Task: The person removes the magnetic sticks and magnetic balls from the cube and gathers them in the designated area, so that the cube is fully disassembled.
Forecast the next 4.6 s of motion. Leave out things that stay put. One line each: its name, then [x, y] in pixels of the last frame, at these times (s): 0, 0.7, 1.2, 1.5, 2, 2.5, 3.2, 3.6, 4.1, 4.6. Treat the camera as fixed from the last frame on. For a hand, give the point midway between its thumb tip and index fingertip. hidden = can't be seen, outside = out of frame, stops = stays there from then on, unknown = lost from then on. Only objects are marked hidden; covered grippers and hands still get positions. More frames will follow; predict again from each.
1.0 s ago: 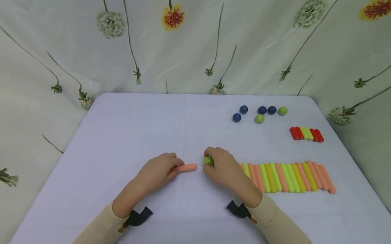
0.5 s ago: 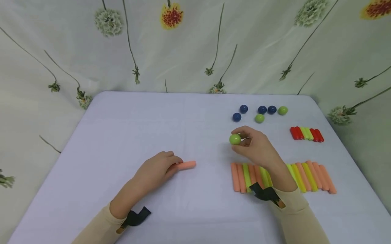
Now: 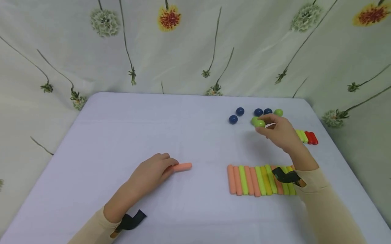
green magnetic ball: [260, 124] [267, 122] stops
long salmon-pink magnetic stick: [180, 167] [179, 169] [179, 169] [179, 168] [179, 169] [179, 169] [187, 174] [185, 175] [202, 167] [246, 153]
left hand: [168, 169] [167, 170] [167, 170] [168, 170] [167, 170] [168, 170] [175, 175] [166, 176] [160, 174] [162, 175]
right hand: [249, 124] [259, 123] [259, 122] [259, 121] [261, 120] [255, 121] [186, 172] [183, 175] [200, 168] [242, 157]

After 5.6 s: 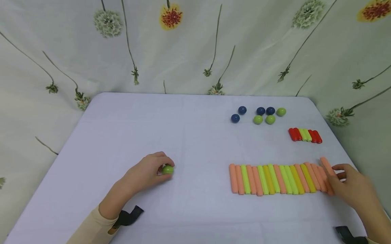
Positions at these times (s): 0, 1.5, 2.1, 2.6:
long salmon-pink magnetic stick: [329, 169] [330, 177] stops
green magnetic ball: [168, 170] [212, 117] [231, 107] hidden
left hand: [164, 172] [208, 118] [224, 108] unknown

